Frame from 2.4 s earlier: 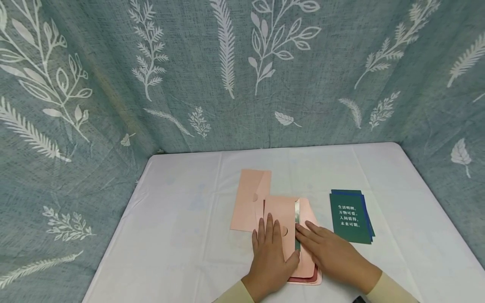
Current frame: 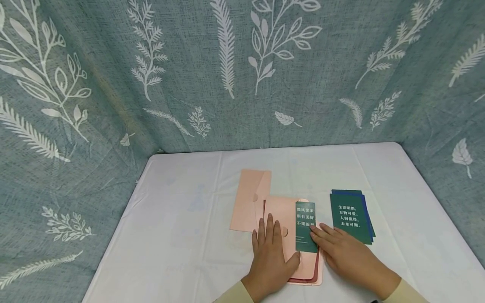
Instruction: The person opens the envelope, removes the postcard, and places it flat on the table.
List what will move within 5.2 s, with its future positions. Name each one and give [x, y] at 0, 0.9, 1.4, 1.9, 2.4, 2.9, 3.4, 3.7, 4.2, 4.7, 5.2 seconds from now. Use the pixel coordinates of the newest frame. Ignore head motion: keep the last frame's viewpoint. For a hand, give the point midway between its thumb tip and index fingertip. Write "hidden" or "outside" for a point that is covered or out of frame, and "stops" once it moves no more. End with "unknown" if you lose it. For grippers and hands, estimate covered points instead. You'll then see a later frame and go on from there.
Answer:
right hand: [302, 240] [306, 240] [308, 232] [314, 213] [320, 208] [316, 206] [308, 208] [303, 210] [304, 213] [305, 213] [308, 214]

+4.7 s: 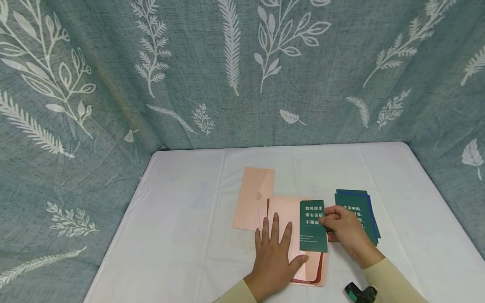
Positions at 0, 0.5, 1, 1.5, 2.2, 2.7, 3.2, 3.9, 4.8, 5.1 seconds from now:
green postcard with white text: [311, 226] [313, 227] [315, 226] [318, 226] [324, 224] [329, 224] [334, 223] [343, 221] [352, 223] [354, 223]
right hand: [309, 213] [311, 214] [314, 214] [318, 214] [325, 211] [331, 211] [336, 211] [344, 210] [353, 211] [357, 212]

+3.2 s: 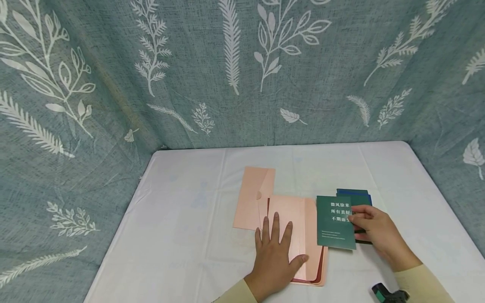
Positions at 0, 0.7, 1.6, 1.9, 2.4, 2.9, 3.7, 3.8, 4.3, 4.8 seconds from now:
green postcard with white text: [335, 222] [343, 221] [353, 223] stops
right hand: [336, 210] [345, 209] [354, 211] [357, 211] [362, 210] [365, 209] [334, 212] [327, 216] [307, 236] [299, 242]

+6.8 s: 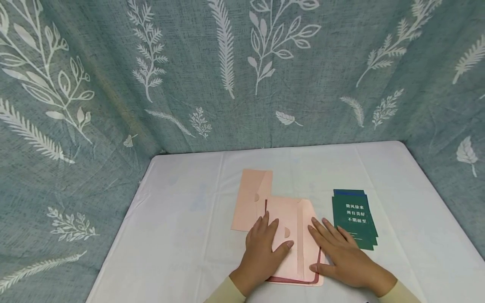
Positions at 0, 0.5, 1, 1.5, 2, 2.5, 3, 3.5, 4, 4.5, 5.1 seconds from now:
pink envelope: [252, 199] [252, 199] [252, 199] [252, 199] [253, 201] [257, 201] [263, 200] stops
left hand: [275, 227] [250, 209] [229, 201] [216, 197] [214, 197] [217, 197] [225, 198] [235, 197] [241, 202] stops

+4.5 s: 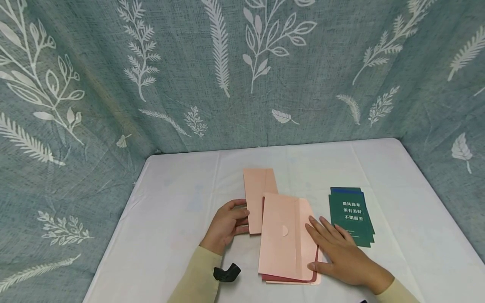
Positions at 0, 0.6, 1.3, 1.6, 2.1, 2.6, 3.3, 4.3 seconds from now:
pink envelope: [260, 199] [258, 199] [243, 194] [237, 190] [230, 185] [243, 189] [271, 210] [285, 229]
left hand: [240, 204] [237, 204] [222, 200] [216, 198] [211, 195] [222, 197] [245, 213] [258, 229]

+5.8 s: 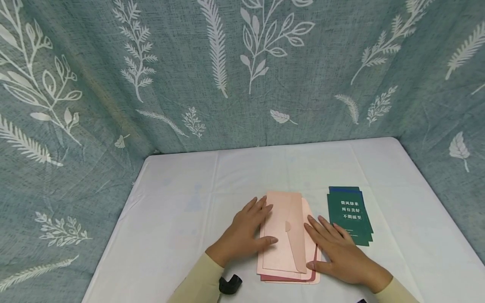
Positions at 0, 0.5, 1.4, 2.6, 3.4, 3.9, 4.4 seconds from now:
left hand: [264, 219] [268, 232] [268, 234] unknown

